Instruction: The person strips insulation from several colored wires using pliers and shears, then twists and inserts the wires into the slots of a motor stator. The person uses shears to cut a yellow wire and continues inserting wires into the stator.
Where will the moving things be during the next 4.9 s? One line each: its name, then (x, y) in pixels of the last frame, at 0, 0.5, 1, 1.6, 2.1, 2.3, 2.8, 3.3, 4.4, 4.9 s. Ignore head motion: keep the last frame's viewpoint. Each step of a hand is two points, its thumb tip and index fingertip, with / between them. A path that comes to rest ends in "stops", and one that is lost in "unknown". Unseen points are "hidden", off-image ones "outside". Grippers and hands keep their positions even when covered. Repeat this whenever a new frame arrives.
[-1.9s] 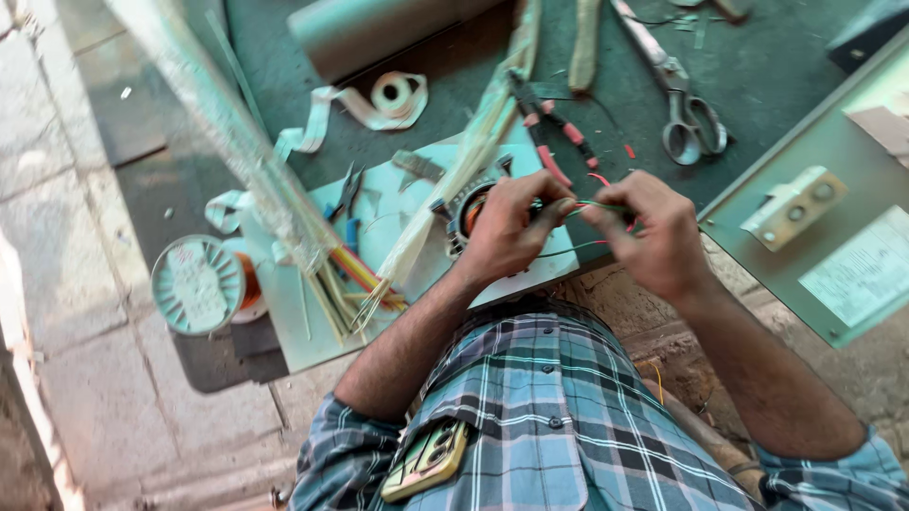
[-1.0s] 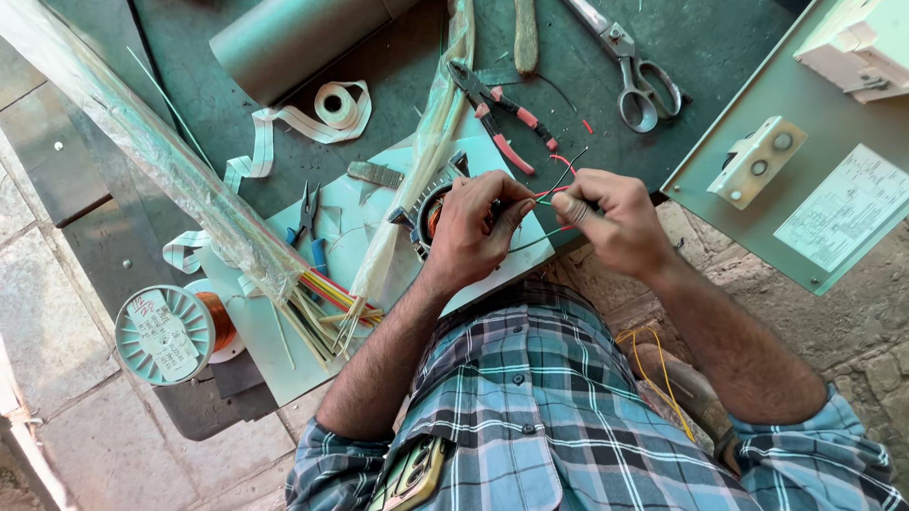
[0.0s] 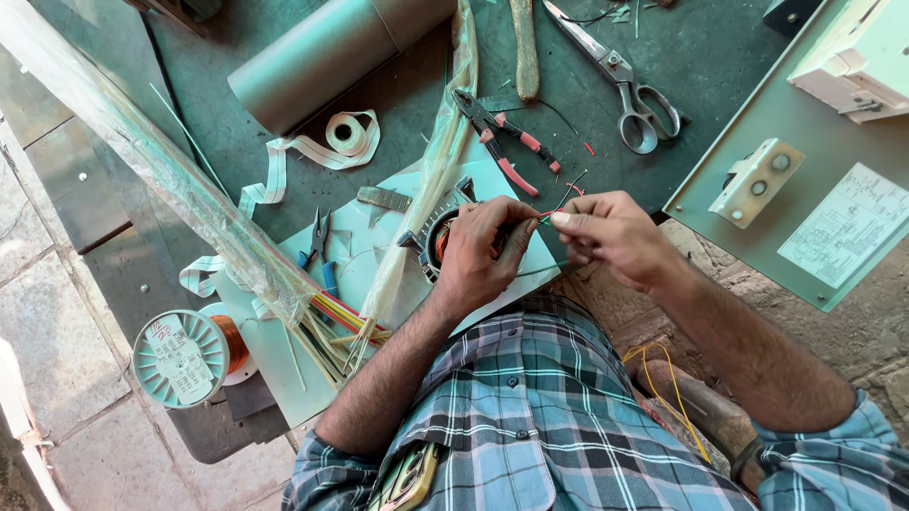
left hand: (534, 227)/(531, 219) (531, 226)/(526, 221) (539, 230)/(540, 213) (543, 240)/(539, 234) (538, 237)/(536, 227) (538, 234)/(533, 228) (536, 239)/(535, 227) (539, 239)/(535, 229) (533, 227)/(520, 195) (534, 232)/(524, 203)
right hand: (553, 218)/(560, 234) (534, 218)/(540, 216) (568, 229)/(570, 213) (566, 233)/(554, 222) (576, 228)/(563, 218) (561, 235)/(548, 227) (552, 227)/(558, 220) (549, 222)/(563, 227) (549, 218)/(560, 211) (550, 226)/(553, 213)

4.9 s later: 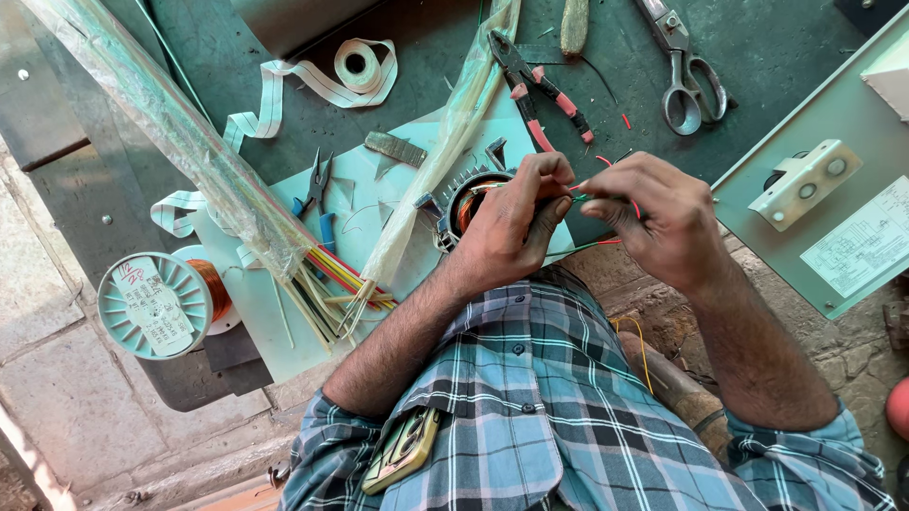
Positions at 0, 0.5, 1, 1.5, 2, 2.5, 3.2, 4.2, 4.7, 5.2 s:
left hand: (565, 204)/(562, 171) (583, 209)/(585, 190) (575, 211)/(571, 202) (576, 211)/(568, 202) (567, 208)/(568, 201) (567, 198)/(567, 185) (566, 199)/(566, 190) (569, 202)/(565, 198) (572, 211)/(587, 187) (571, 213)/(571, 198)
right hand: (588, 201)/(593, 188) (614, 202)/(611, 182) (597, 206)/(599, 194) (587, 191)/(598, 184) (593, 198)/(581, 187) (584, 184)/(584, 176) (582, 187)/(585, 176) (583, 200)/(581, 193) (589, 207)/(596, 196) (600, 199)/(612, 192)

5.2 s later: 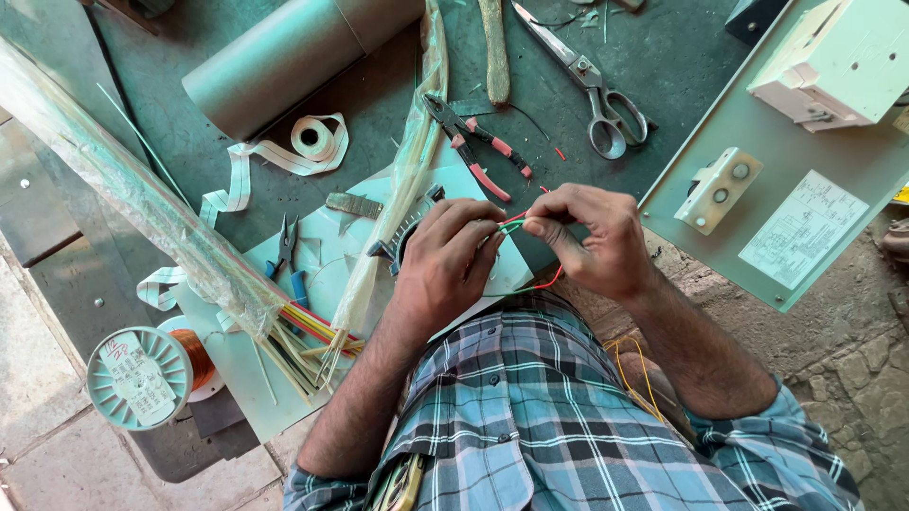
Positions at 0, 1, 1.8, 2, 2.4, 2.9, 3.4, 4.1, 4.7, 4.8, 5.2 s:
right hand: (527, 224)/(535, 216) (541, 234)/(512, 223) (535, 231)/(514, 223) (540, 232)/(513, 225) (538, 235)/(511, 228) (516, 241)/(508, 215) (518, 237)/(520, 223) (517, 225)/(519, 217) (518, 225)/(520, 218) (517, 225)/(521, 218) (529, 221)/(535, 217)

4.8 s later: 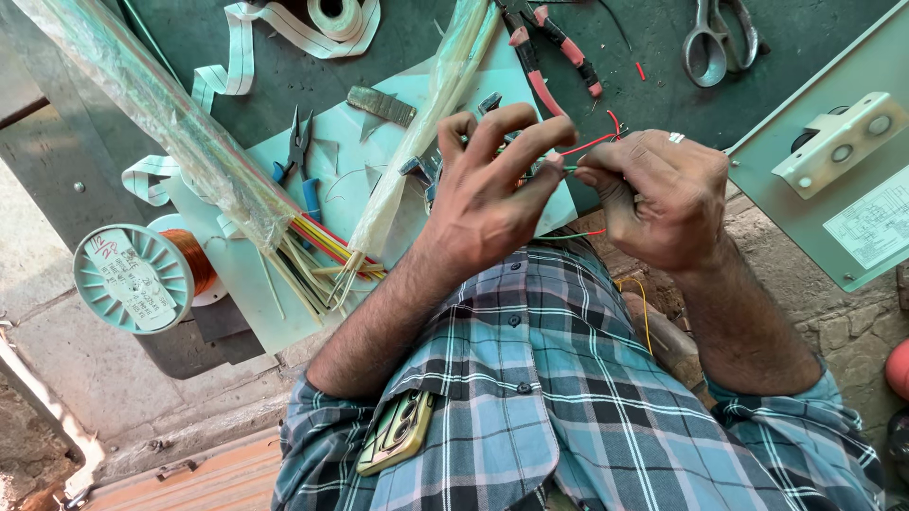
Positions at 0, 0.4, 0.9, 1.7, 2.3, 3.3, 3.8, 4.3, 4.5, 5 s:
green and red stator lead wires: (571, 168) (577, 168) (585, 176) (586, 180) (577, 186) (574, 189) (570, 192) (569, 194) (570, 180) (586, 179)
left hand: (549, 175)/(552, 167) (554, 190)/(554, 169) (573, 187)/(576, 172) (568, 189)/(578, 169) (565, 196)/(572, 176) (561, 195)/(565, 185) (557, 199)/(563, 187) (558, 199)/(563, 190) (563, 190)/(570, 180) (573, 201)/(583, 175)
right hand: (583, 166)/(594, 159) (599, 163)/(610, 160) (594, 177)/(605, 167) (590, 185)/(607, 174) (610, 181)/(591, 176) (583, 202)/(590, 182) (580, 203)/(586, 188) (578, 209)/(581, 192) (579, 192)/(580, 177) (592, 185)/(598, 178)

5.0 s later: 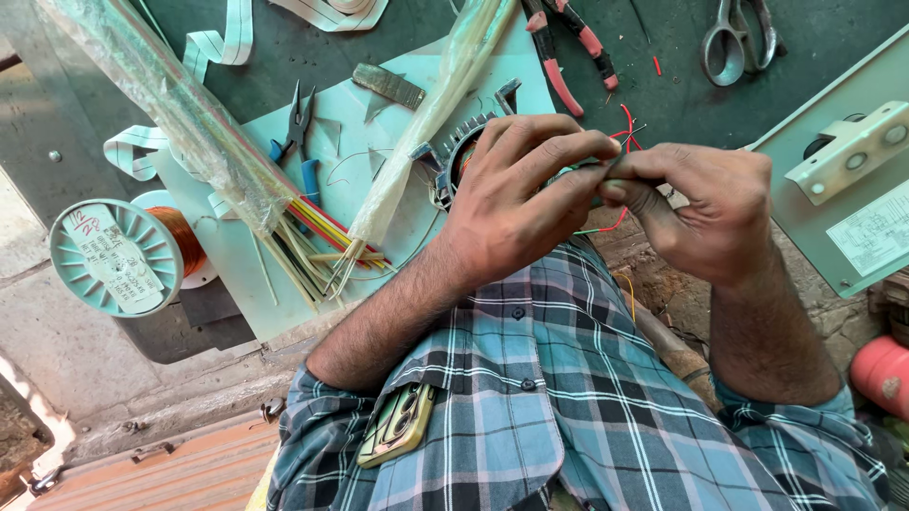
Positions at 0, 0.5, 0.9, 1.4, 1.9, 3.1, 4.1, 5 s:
green and red stator lead wires: (604, 170) (593, 182) (600, 180) (598, 178) (614, 153) (617, 165) (614, 189) (613, 185)
left hand: (588, 192)/(605, 166) (570, 180)/(574, 180) (589, 194)/(583, 174) (580, 187)/(582, 173) (579, 154)/(591, 119) (610, 184)/(607, 159) (597, 202)/(609, 174) (602, 197)/(601, 183)
right hand: (609, 177)/(616, 170) (613, 181)/(618, 179) (612, 184)/(613, 182) (610, 176)/(623, 172) (645, 149)/(653, 163) (626, 161)/(642, 154) (652, 186)/(632, 177) (643, 183)/(630, 172)

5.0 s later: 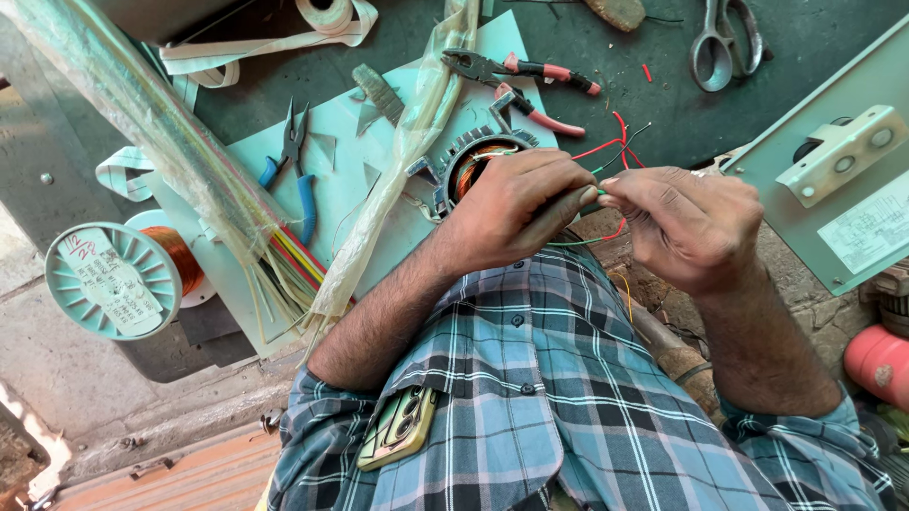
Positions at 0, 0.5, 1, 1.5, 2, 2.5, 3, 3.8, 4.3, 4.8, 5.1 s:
green and red stator lead wires: (598, 190) (599, 175) (603, 181) (616, 169) (594, 188) (591, 194) (595, 176) (609, 160) (612, 149) (612, 136) (627, 127)
left hand: (588, 203)/(586, 189) (590, 190)/(588, 178) (594, 198)/(591, 184) (608, 186)/(597, 167) (579, 190)/(582, 175) (584, 206)/(587, 187) (576, 194)/(577, 175) (579, 173)/(584, 158) (584, 156)/(586, 144) (591, 141)/(590, 133) (607, 136)/(599, 128)
right hand: (628, 187)/(614, 177) (613, 183)/(615, 173) (612, 178)/(617, 177) (613, 172)/(617, 168) (615, 193)/(628, 170) (607, 201)/(618, 183) (607, 183)/(625, 170) outside outside/(830, 463) outside (900, 390)/outside

